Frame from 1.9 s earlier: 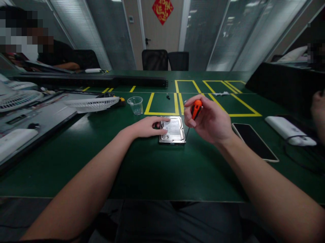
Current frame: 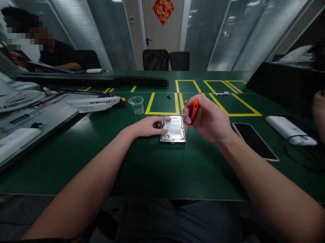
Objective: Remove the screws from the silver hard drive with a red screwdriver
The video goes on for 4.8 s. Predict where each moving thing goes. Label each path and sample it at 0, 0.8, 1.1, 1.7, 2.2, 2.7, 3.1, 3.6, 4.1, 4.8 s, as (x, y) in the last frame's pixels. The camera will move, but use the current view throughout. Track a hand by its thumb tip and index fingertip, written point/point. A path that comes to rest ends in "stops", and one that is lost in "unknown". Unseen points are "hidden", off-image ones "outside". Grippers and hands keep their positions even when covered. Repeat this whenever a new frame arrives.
right hand: (199, 93)/(192, 105) (198, 95)/(191, 106) (194, 100)/(196, 105) (198, 96)/(193, 106) (199, 94)/(189, 103) (198, 95)/(193, 106) (193, 99)/(196, 102) (200, 93)/(191, 104) (194, 101)/(196, 103) (196, 99)/(196, 105)

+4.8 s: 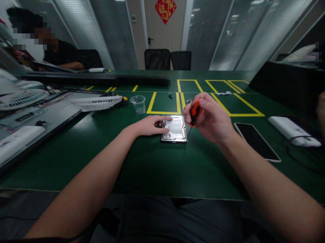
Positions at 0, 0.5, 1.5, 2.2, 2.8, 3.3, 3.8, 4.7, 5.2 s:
right hand: (198, 98)/(198, 104) (203, 92)/(192, 103) (204, 92)/(192, 104) (197, 99)/(197, 102) (196, 105)/(192, 110) (197, 109)/(193, 105) (204, 110)/(194, 97) (196, 118)/(197, 96) (198, 119)/(194, 97)

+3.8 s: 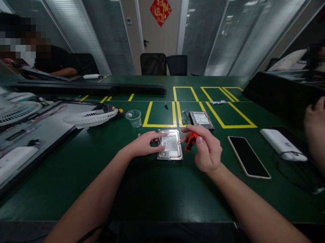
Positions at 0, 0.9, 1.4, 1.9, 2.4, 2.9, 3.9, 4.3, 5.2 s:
right hand: (196, 138)/(186, 128) (189, 144)/(189, 129) (191, 145)/(186, 128) (185, 143)/(186, 127) (191, 142)/(185, 124) (182, 144)/(185, 126) (183, 144)/(183, 128) (191, 145)/(181, 130) (183, 144)/(185, 128)

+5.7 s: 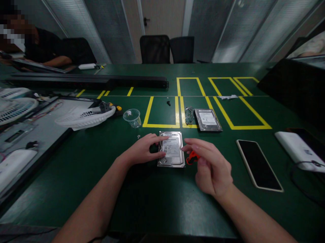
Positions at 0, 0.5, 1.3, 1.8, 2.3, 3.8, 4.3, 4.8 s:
right hand: (197, 160)/(191, 147) (191, 159)/(194, 149) (193, 160)/(188, 154) (193, 162)/(189, 153) (199, 164)/(190, 152) (191, 164)/(187, 158) (197, 164)/(188, 152) (189, 161)/(191, 153)

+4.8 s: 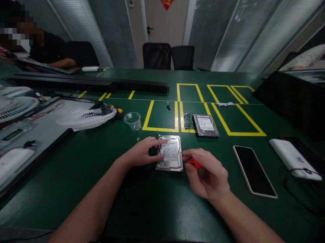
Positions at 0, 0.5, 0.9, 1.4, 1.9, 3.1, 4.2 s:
right hand: (187, 165)/(189, 156) (192, 167)/(185, 155) (187, 165)/(190, 155) (193, 166)/(184, 156) (185, 167)/(188, 157) (189, 167)/(184, 157) (186, 167)/(187, 156)

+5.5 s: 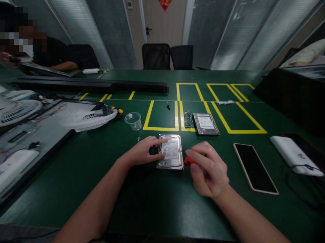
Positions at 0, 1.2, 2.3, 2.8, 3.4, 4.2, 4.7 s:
right hand: (193, 164)/(184, 154) (187, 163)/(182, 156) (187, 165)/(187, 156) (197, 167)/(185, 156) (191, 167)/(190, 158) (191, 167)/(191, 157) (196, 166)/(185, 155)

